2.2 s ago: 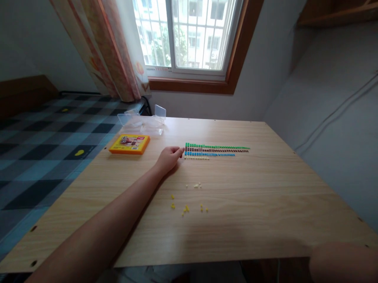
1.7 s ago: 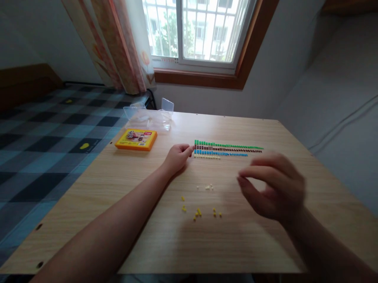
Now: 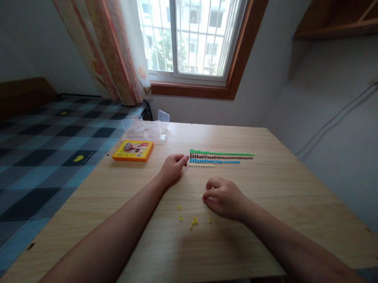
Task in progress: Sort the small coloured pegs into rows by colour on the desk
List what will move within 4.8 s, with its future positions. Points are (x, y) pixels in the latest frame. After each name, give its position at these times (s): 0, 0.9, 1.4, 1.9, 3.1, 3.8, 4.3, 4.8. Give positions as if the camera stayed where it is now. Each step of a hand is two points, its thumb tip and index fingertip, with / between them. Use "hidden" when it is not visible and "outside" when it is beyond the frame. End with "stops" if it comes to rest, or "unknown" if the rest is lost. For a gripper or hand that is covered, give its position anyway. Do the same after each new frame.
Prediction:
small cream peg: (203, 198) (219, 166) stops
left hand: (189, 157)/(184, 167) (188, 158)/(184, 167) (189, 157)/(185, 167) (189, 157)/(185, 167) (189, 158)/(185, 168) (190, 158)/(186, 168) (196, 177)/(191, 181) (193, 195)/(198, 196)
right hand: (207, 198)/(206, 202) (222, 167)/(220, 168) (221, 167)/(216, 167) (221, 167)/(215, 167) (220, 167)/(216, 167) (220, 167)/(215, 166) (214, 183)/(209, 185) (212, 198)/(207, 201)

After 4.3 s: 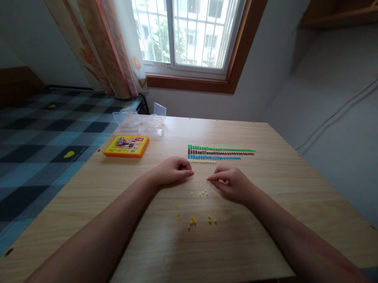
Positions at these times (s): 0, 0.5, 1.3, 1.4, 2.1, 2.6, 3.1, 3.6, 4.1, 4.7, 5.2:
small cream peg: (207, 194) (206, 196) (205, 192) (211, 186) (219, 181) (220, 182) (219, 162) (217, 163) (217, 162) (217, 162) hidden
small cream peg: (191, 193) (192, 194) hidden hidden hidden (196, 175) (199, 176) hidden hidden hidden (198, 178)
left hand: (193, 174)/(188, 178) (191, 193)/(196, 194) (192, 180)/(191, 184) (192, 178)/(189, 183) (197, 176)/(193, 180) (192, 174)/(195, 175) (196, 175)/(197, 178) (195, 175)/(197, 177) (196, 175)/(197, 178) (195, 176)/(196, 178) (194, 178)/(197, 181)
right hand: (213, 180)/(207, 182) (211, 195)/(206, 199) (210, 192)/(209, 197) (216, 186)/(216, 191) (228, 173)/(224, 175) (224, 181)/(220, 184) (222, 163)/(219, 164) (222, 163)/(218, 164) (220, 163)/(216, 164) (221, 162)/(218, 162) (210, 178)/(203, 177)

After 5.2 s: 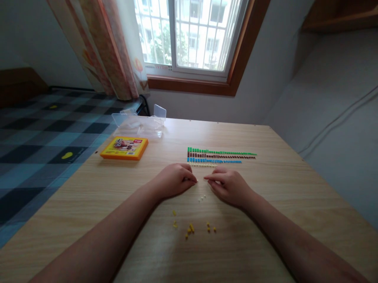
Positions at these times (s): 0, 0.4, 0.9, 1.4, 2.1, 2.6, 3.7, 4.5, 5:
small cream peg: (197, 182) (198, 182) (219, 167) (219, 166) (219, 166) (219, 166) hidden hidden hidden
small cream peg: (202, 198) (202, 198) (202, 198) (202, 198) (202, 198) (202, 198) (222, 168) stops
left hand: (194, 182)/(197, 185) (192, 180)/(194, 184) (191, 179)/(193, 184) (191, 179)/(193, 184) (192, 179)/(193, 183) (191, 179)/(193, 183) (191, 178)/(192, 183) (190, 179)/(192, 183) (190, 197)/(197, 199)
right hand: (210, 182)/(203, 182) (205, 186)/(197, 185) (223, 170)/(218, 169) (223, 169)/(218, 167) (210, 201)/(203, 202) (208, 196)/(205, 200) (227, 171)/(222, 170) (226, 168)/(220, 165) (209, 196)/(205, 199)

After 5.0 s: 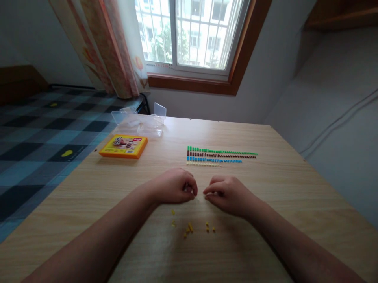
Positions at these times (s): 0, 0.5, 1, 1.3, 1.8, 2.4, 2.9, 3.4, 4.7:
small cream peg: (204, 195) (214, 182) (226, 166) (223, 165) (224, 165) (222, 166) (222, 166) (222, 166) hidden
small cream peg: (197, 200) (197, 200) (197, 200) (197, 200) (197, 200) (197, 201) (205, 193) (208, 189) (225, 165)
left hand: (189, 196)/(196, 199) (190, 201)/(196, 200) (193, 199)/(195, 198) (194, 198)/(194, 196) (194, 198)/(193, 195) (193, 192)/(190, 190) (194, 189)/(189, 189) (194, 186)/(189, 188) (195, 183)/(190, 187)
right hand: (208, 196)/(204, 198) (213, 182)/(216, 185) (228, 169)/(226, 171) (225, 165)/(222, 167) (226, 165)/(223, 166) (203, 202)/(199, 204) (208, 194)/(209, 200) (212, 188)/(209, 190) (227, 165)/(224, 165)

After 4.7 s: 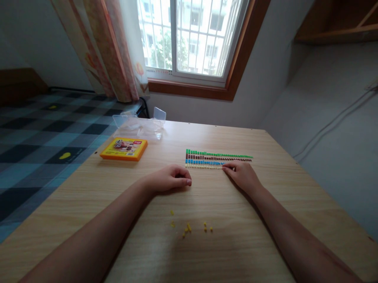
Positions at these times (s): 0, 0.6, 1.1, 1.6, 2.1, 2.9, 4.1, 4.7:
long yellow peg: (189, 227) (189, 227) (189, 227) (190, 224) (192, 199) (183, 176) (186, 171) (184, 170)
left hand: (194, 185)/(188, 189) (174, 208)/(175, 202) (169, 216)/(173, 214) (177, 202)/(180, 203) (178, 203)/(181, 203) (183, 176)/(179, 180) (185, 171)/(185, 173) (182, 170)/(185, 171)
right hand: (225, 168)/(221, 168) (209, 196)/(207, 199) (192, 236)/(190, 233) (195, 226)/(193, 228) (200, 199)/(192, 203) (210, 184)/(202, 186) stops

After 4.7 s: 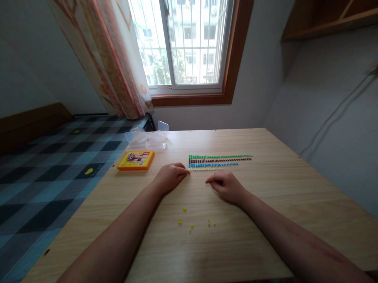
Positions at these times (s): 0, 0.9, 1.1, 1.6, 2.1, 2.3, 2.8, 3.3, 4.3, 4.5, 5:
small yellow peg: (185, 210) (185, 210) (185, 210) (185, 210) (185, 211) (191, 201) (198, 186) (196, 175) (192, 175) stops
small yellow peg: (180, 222) (180, 222) (180, 222) (180, 222) (180, 222) (181, 223) (176, 221) (180, 211) (187, 194) stops
left hand: (187, 174)/(190, 175) (187, 174)/(191, 176) (188, 174)/(191, 175) (185, 168)/(187, 167) (181, 216)/(178, 209) (182, 224)/(178, 214) (174, 220)/(176, 217) (176, 200)/(178, 202) (187, 177)/(192, 177) stops
right hand: (212, 183)/(205, 185) (212, 182)/(206, 185) (210, 187)/(203, 189) (192, 212)/(185, 209) (189, 210)/(187, 212) (194, 201)/(192, 203) (202, 187)/(198, 189) (200, 175)/(195, 175) (196, 177)/(192, 178) stops

